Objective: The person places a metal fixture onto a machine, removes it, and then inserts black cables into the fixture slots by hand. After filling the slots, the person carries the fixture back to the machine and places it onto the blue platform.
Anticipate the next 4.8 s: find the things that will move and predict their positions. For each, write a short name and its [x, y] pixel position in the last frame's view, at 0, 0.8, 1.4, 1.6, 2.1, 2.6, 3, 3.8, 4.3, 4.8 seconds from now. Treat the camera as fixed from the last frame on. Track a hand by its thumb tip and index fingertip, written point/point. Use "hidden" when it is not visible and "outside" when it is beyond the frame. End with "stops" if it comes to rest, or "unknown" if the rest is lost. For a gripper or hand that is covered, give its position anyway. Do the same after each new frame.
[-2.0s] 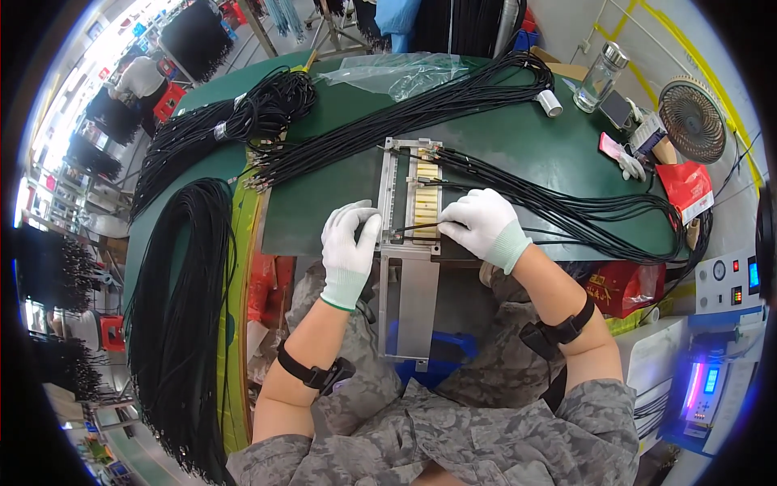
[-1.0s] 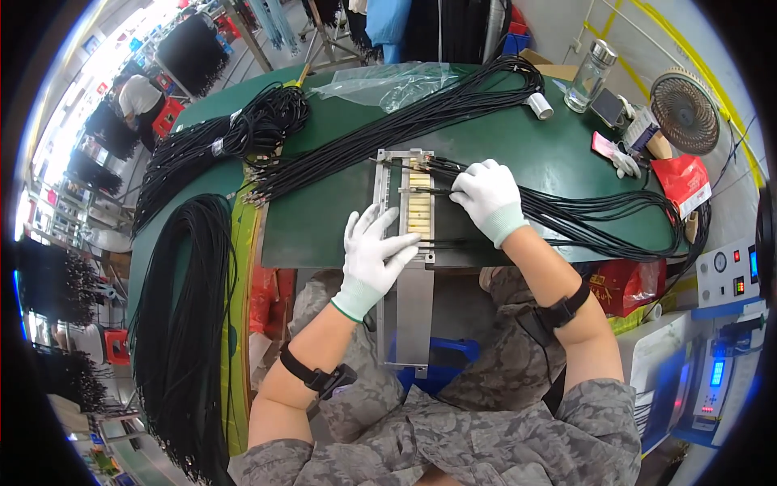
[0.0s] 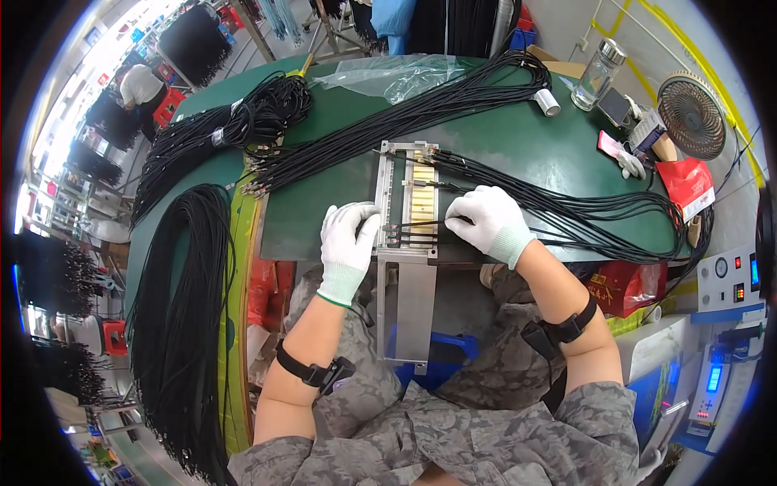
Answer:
black cable: hidden hidden [398, 213] [422, 222] [420, 214] [431, 212] [432, 214] hidden hidden [431, 221]
left hand: [376, 217]/[374, 214] [409, 238]/[407, 215] [396, 217]/[387, 215] [383, 213]/[376, 217] [384, 213]/[380, 220] [370, 209]/[368, 206] [364, 210]/[366, 202] [422, 236]/[423, 219] [388, 207]/[379, 207] [370, 200]/[372, 199]
right hand: [451, 221]/[457, 223] [448, 229]/[456, 229] [407, 223]/[408, 213] [432, 224]/[438, 218] [429, 219]/[435, 213] [445, 213]/[448, 209] [451, 212]/[452, 212] [459, 207]/[461, 200] [434, 214]/[439, 209] [448, 208]/[454, 210]

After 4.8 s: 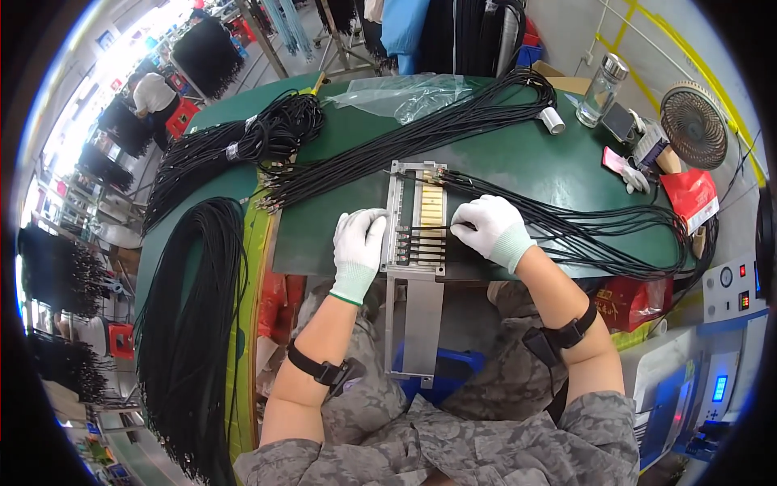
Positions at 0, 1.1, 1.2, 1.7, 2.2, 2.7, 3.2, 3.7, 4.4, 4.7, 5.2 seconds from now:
black cable: hidden [451, 187] [450, 186] [435, 217] [443, 223] [441, 228] [441, 228] [441, 228] [441, 228] [441, 228] hidden
black cable: hidden hidden hidden hidden hidden hidden [458, 191] [436, 212] [438, 212] [438, 212] hidden
left hand: [380, 218]/[382, 217] [413, 222]/[404, 219] [413, 221]/[405, 218] [389, 212]/[383, 213] [380, 212]/[382, 211] [432, 246]/[431, 222] [408, 217]/[402, 216] [400, 214]/[393, 216] [381, 210]/[384, 206] [382, 210]/[385, 206] [420, 223]/[412, 202]
right hand: [456, 227]/[461, 228] [460, 193]/[463, 187] [460, 192]/[463, 187] [448, 222]/[451, 217] [462, 224]/[466, 224] [459, 208]/[468, 200] [469, 197]/[475, 193] [448, 218]/[450, 212] [451, 212]/[453, 208] [453, 209]/[455, 207] [451, 208]/[448, 206]

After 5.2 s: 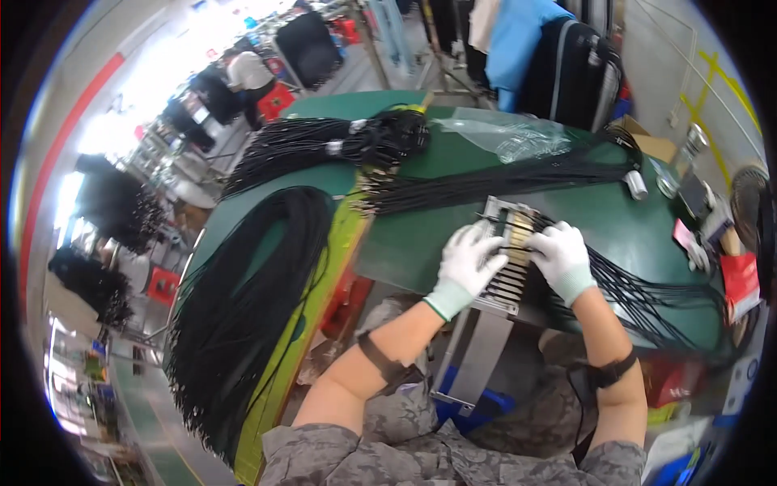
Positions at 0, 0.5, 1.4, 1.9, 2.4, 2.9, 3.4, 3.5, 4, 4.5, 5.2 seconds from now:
black cable: hidden hidden [506, 224] [514, 250] [517, 253] [522, 249] [528, 248] [527, 250] [526, 248] [523, 251] [522, 258]
left hand: [503, 260]/[499, 238] [493, 252]/[494, 237] [509, 274]/[514, 258] [506, 252]/[495, 250] [483, 239]/[474, 241] [473, 234]/[470, 234] [476, 237]/[475, 235] [476, 237]/[475, 234] [472, 236]/[472, 237] [493, 247]/[495, 236] [509, 269]/[512, 250]
right hand: [533, 253]/[531, 250] [534, 253]/[532, 253] [514, 229]/[514, 222] [517, 257]/[520, 251] [532, 259]/[532, 249] [540, 251]/[541, 253] [543, 253]/[547, 250] [543, 254]/[547, 251] [543, 250]/[545, 248] [540, 255]/[542, 253] [557, 225]/[558, 223]

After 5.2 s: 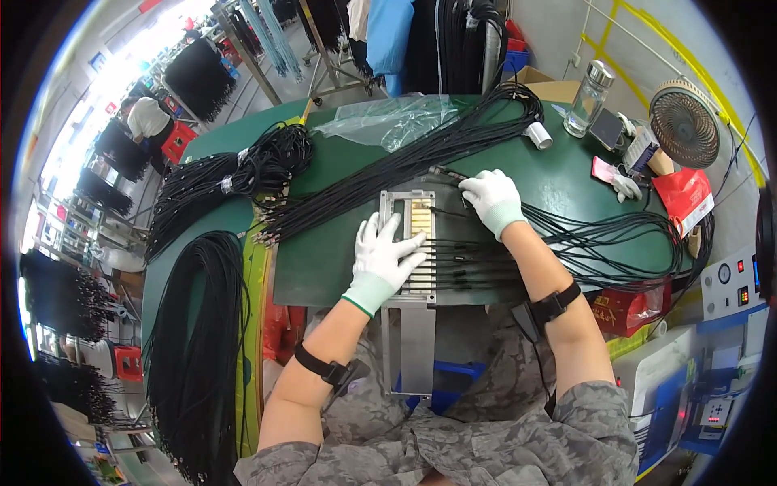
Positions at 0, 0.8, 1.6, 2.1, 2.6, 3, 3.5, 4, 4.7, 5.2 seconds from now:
black cable: [447, 213] [421, 235] [434, 226] [436, 232] [436, 232] hidden hidden hidden hidden hidden
black cable: hidden hidden hidden [473, 213] [459, 203] [426, 227] [432, 221] [431, 224] [433, 227] hidden
black cable: hidden hidden hidden hidden hidden hidden hidden hidden [454, 183] [423, 218]
left hand: [421, 256]/[420, 236] [404, 233]/[396, 234] [375, 226]/[375, 222] [420, 249]/[419, 232] [415, 241]/[413, 223] [397, 226]/[384, 231] [379, 222]/[376, 220] [394, 228]/[394, 216] [411, 232]/[407, 221] [379, 215]/[372, 219]
right hand: [461, 198]/[462, 195] [430, 240]/[435, 233] [451, 225]/[453, 222] [476, 188]/[478, 188] [453, 206]/[457, 201] [434, 233]/[435, 224] [446, 221]/[452, 220] [443, 223]/[450, 222] [463, 189]/[467, 186] [434, 221]/[437, 215]

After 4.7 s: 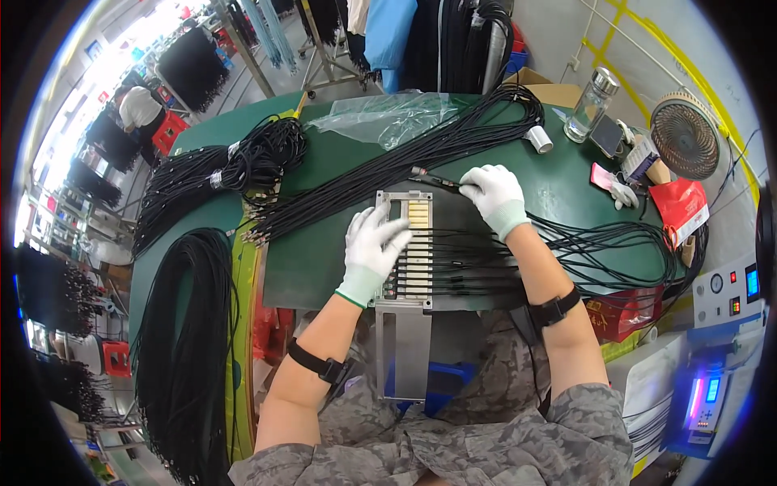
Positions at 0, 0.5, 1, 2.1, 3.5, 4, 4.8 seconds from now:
black cable: [452, 185] [420, 220] [423, 222] [426, 230] [426, 230] [426, 230] hidden
black cable: hidden hidden hidden [414, 218] [433, 213] [431, 212] [425, 220]
left hand: [406, 234]/[403, 223] [374, 216]/[367, 219] [389, 223]/[387, 212] [391, 219]/[387, 220] [374, 211]/[376, 207] [380, 213]/[380, 203] [407, 217]/[399, 211]
right hand: [461, 191]/[465, 188] [431, 224]/[434, 217] [435, 221]/[440, 220] [419, 224]/[424, 216] [447, 210]/[448, 210] [442, 210]/[446, 211] [426, 220]/[429, 214]

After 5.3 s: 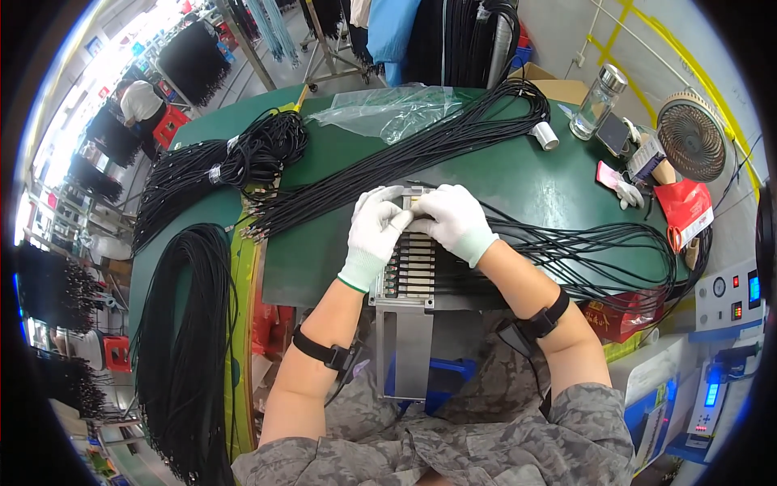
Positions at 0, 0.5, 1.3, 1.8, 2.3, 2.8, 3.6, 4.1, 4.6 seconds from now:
black cable: [413, 213] [412, 209] [435, 203] [432, 208] [432, 208] [432, 208] [432, 208] hidden hidden
black cable: hidden hidden [433, 187] [439, 187] [434, 197] [426, 203] stops
left hand: [408, 214]/[401, 217] [398, 208]/[396, 218] [377, 201]/[376, 202] [422, 226]/[419, 204] [395, 203]/[393, 200] [390, 203]/[380, 201] [378, 202]/[376, 196] [366, 225]/[369, 217] [399, 245]/[401, 218]
right hand: [415, 223]/[419, 213] [418, 216]/[422, 207] [450, 198]/[452, 199] [454, 193]/[455, 184] [454, 202]/[447, 196] [436, 206]/[434, 201] [442, 202]/[431, 198] [432, 227]/[429, 224] [443, 232]/[426, 227]

